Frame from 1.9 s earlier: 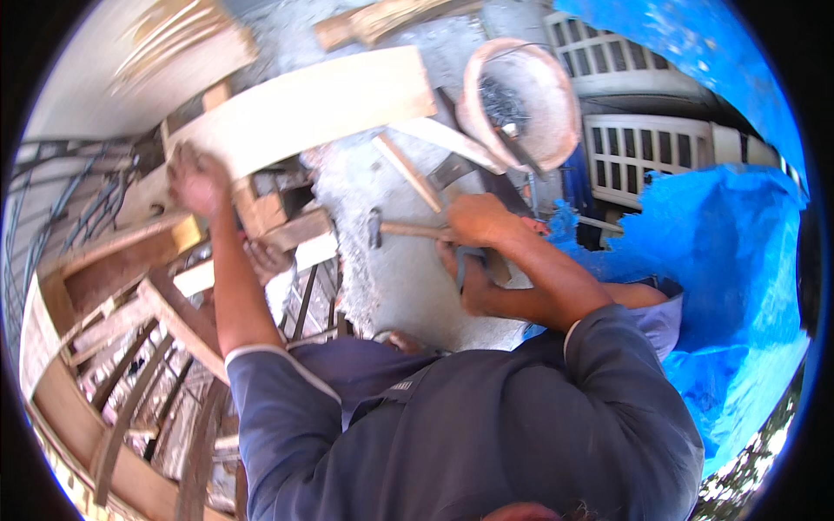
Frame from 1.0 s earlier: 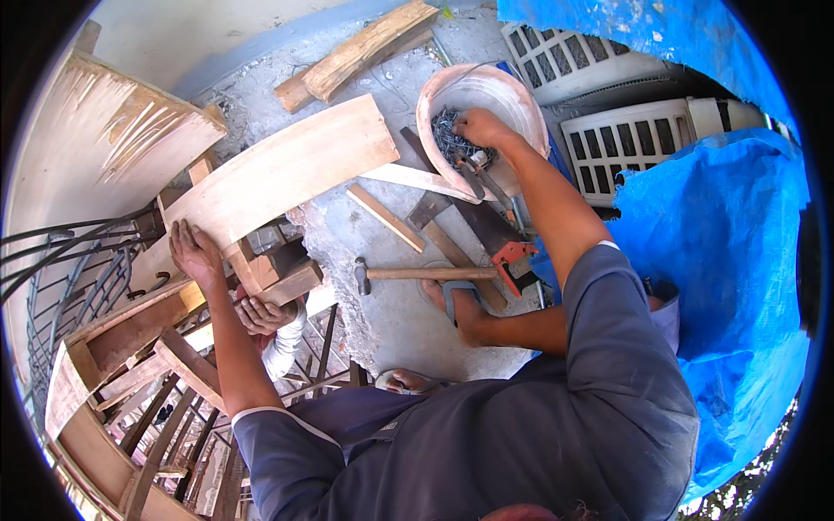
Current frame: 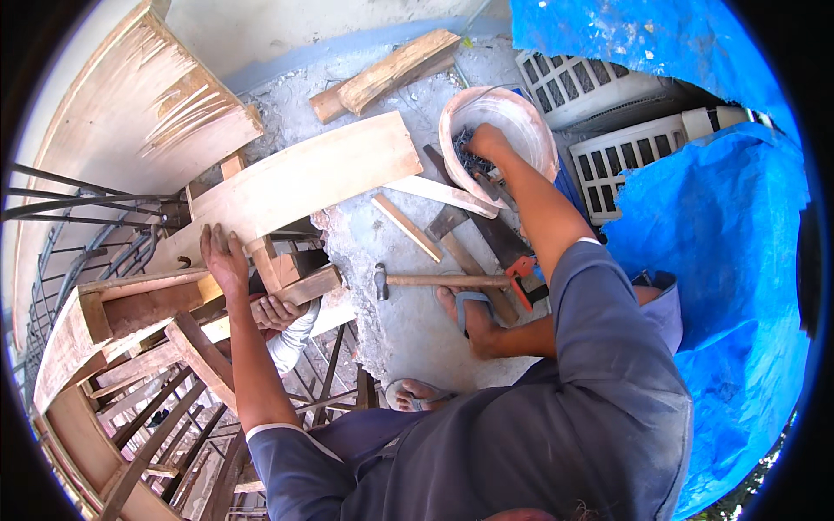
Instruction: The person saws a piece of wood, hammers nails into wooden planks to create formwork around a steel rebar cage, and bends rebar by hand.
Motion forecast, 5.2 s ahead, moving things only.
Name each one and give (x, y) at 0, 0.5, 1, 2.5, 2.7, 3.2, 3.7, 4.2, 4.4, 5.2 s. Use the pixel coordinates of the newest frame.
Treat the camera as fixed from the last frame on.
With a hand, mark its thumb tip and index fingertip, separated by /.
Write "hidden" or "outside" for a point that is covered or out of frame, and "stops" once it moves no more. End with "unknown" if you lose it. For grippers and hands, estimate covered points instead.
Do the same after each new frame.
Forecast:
wooden-handled hammer: (430, 280) (430, 280) (430, 280) (305, 221) (279, 218) (260, 196) (288, 214) (264, 198) (270, 222) (277, 223)
small steel nail: hidden hidden (393, 170) (240, 223) (245, 224) (243, 224) (244, 224) (244, 224) (244, 224) hidden
left hand: (231, 235)/(217, 225) (235, 232)/(222, 223) (339, 201)/(326, 179) (241, 227)/(235, 222) (245, 224)/(241, 220) (244, 225)/(239, 222) (230, 247)/(216, 232) stops
right hand: (468, 147)/(477, 142) (485, 141)/(490, 144) (399, 155)/(402, 159) (357, 265)/(357, 255) (328, 254)/(329, 234) (303, 251)/(307, 229) (329, 256)/(335, 240) (310, 247)/(314, 232) (316, 251)/(321, 233) (322, 250)/(327, 236)

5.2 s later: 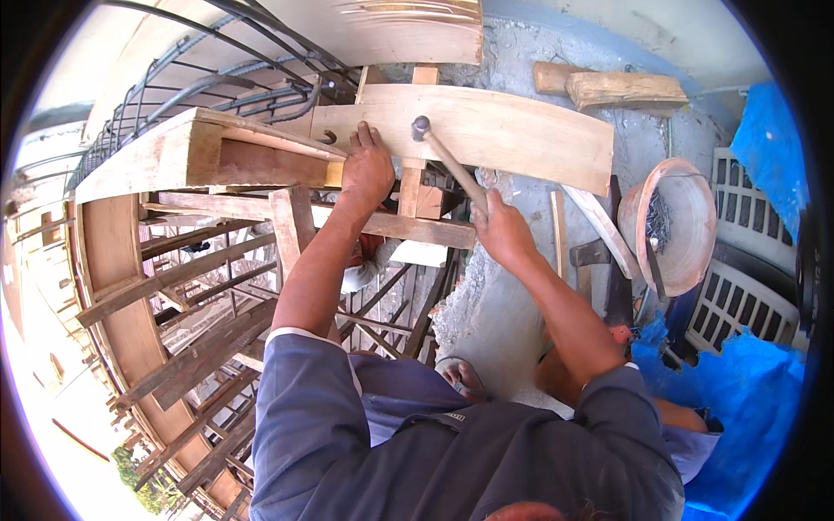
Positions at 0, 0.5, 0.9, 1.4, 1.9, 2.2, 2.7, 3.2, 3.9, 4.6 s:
wooden-handled hammer: (448, 159) (450, 131) (450, 130) (478, 149) (547, 124) (533, 184) (421, 238) hidden hidden hidden
rough weathered timber piece: (627, 90) (627, 90) (627, 90) (627, 90) (627, 90) (627, 90) (627, 90) (624, 87) (597, 58) (607, 63)
left hand: (377, 156)/(366, 132) (373, 157)/(362, 135) (372, 157)/(363, 133) (377, 157)/(364, 134) (385, 160)/(373, 137) (469, 197)/(470, 198) (433, 237)/(432, 236) (477, 310)/(481, 306) (481, 337)/(479, 328) (478, 356)/(473, 347)
right hand: (479, 210)/(490, 200) (478, 197)/(493, 188) (476, 196)/(492, 188) (469, 193)/(484, 182) (591, 171)/(604, 160) (561, 243)/(559, 229) (565, 292)/(556, 290) (624, 106)/(620, 76) (586, 69)/(581, 36) (652, 151)/(658, 135)

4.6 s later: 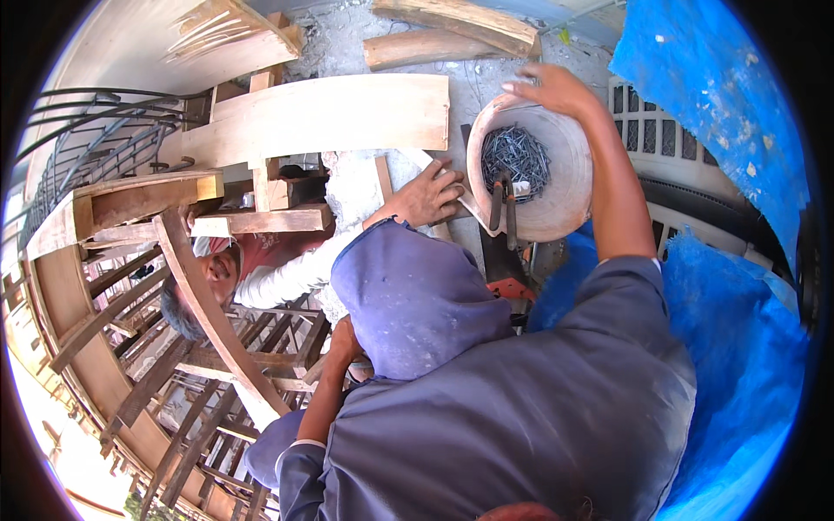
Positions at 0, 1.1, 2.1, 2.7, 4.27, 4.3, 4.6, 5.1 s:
wooden-handled hammer: hidden (348, 336) (378, 309) stops
pink basin of nails: (529, 164) (547, 78) (538, 73) stops
flat brown wooden block: (433, 48) (433, 48) (435, 40) (417, 16) (382, 248) (378, 250) (378, 237) (387, 210)
left hand: (368, 328)/(364, 320) (350, 347)/(343, 339) (387, 306)/(378, 314) (394, 277)/(385, 274) (387, 273)/(363, 255) (382, 269)/(366, 254) (369, 254)/(365, 241) (379, 218)/(367, 206)
right hand: (512, 90)/(525, 74) (592, 67)/(617, 75) (401, 51)/(386, 26) (383, 13)/outside (352, 181)/(396, 165) (361, 171)/(397, 165) (440, 128)/(430, 134) (441, 127)/(434, 133)

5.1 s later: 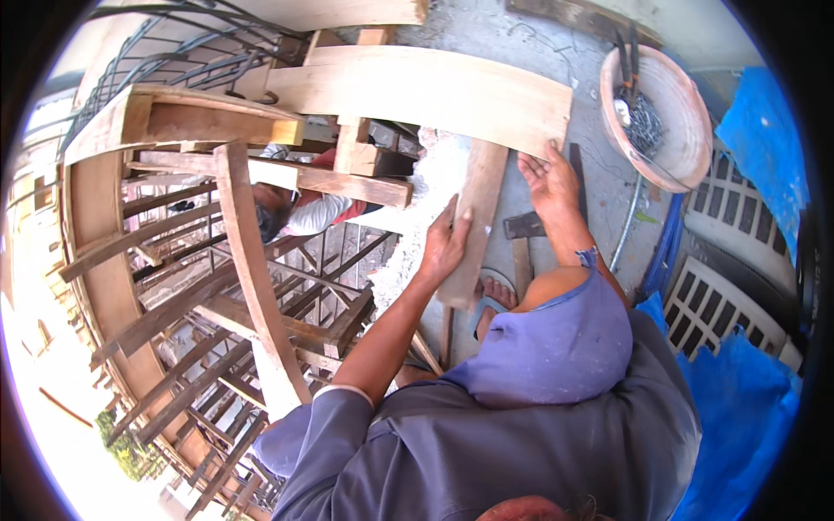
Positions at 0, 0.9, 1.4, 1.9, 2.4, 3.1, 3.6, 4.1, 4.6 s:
flat brown wooden block: (476, 208) (485, 155) (489, 162) stops
wooden-handled hatchet: (521, 241) (521, 241) (521, 241) (521, 241) (521, 241) (521, 241) (579, 187) (612, 181) (580, 160)
left hand: (467, 214)/(453, 198) (498, 183)/(460, 141) (495, 175)/(450, 141) (451, 109)/(426, 78) (451, 110)/(427, 76) (459, 140)/(434, 98) (445, 131)/(393, 66) stops
right hand: (548, 140)/(537, 143) (546, 144)/(537, 148) (558, 157)/(556, 161) (488, 79)/(500, 46) (544, 129)/(546, 119) (521, 276)/(529, 272) (565, 241)/(564, 227) (578, 206)/(599, 189) (561, 208)/(580, 180)

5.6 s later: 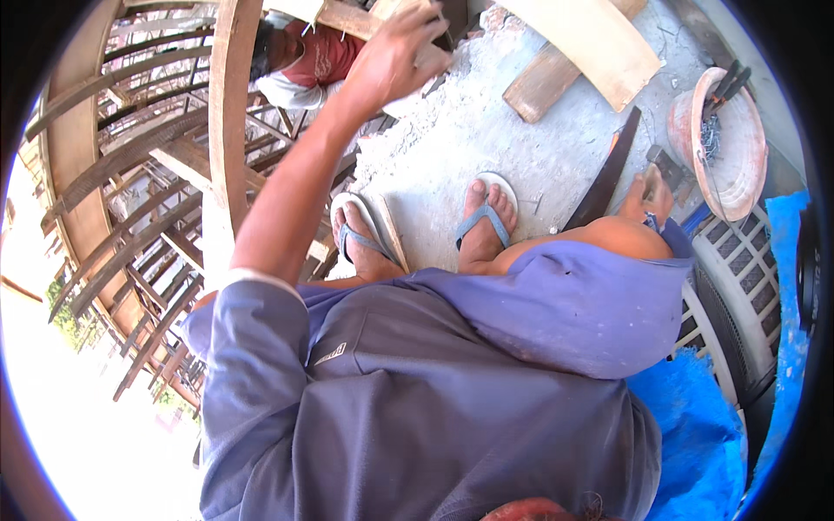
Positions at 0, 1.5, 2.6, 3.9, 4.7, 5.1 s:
wooden-handled hatchet: (659, 177) (649, 173) (531, 123) (534, 125) (571, 178) (578, 180)
thin wooden strip: (392, 234) (408, 122) (497, 105) (493, 105) (489, 125) (489, 116)
left hand: (447, 57)/(442, 23) (395, 138)/(406, 145) (481, 123)/(484, 135) (482, 123)/(488, 132) (468, 120)/(484, 151) (468, 122)/(474, 151)
right hand: (645, 169)/(659, 162) (623, 181)/(642, 186) (540, 141)/(532, 102) (537, 146)/(535, 108) (547, 163)/(554, 156) (483, 130)/(489, 129)

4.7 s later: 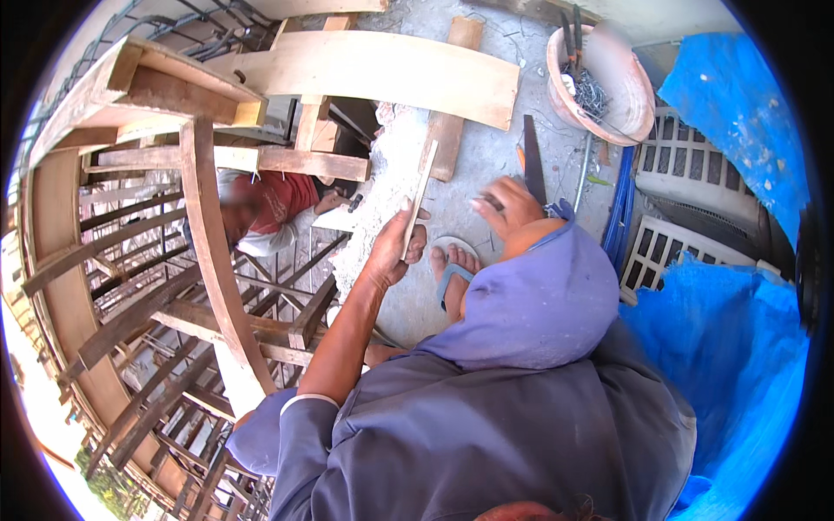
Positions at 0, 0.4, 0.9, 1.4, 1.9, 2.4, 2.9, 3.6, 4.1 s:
thin wooden strip: (420, 198) (415, 191) (372, 180) (432, 187) (440, 149) (443, 142) (445, 135) (442, 126) (445, 125)
left hand: (405, 202)/(428, 221) (406, 204)/(422, 225) (367, 196)/(384, 211) (423, 188)/(432, 192) (440, 183)/(423, 170) (444, 176)/(426, 171) (454, 163)/(427, 164) (454, 136)/(432, 129) (450, 140)/(432, 135)
right hand: (479, 204)/(484, 196) (418, 204)/(423, 201) (455, 198)/(459, 188) (506, 127)/(500, 131) (505, 118)/(502, 120) (506, 119)/(504, 122) stops

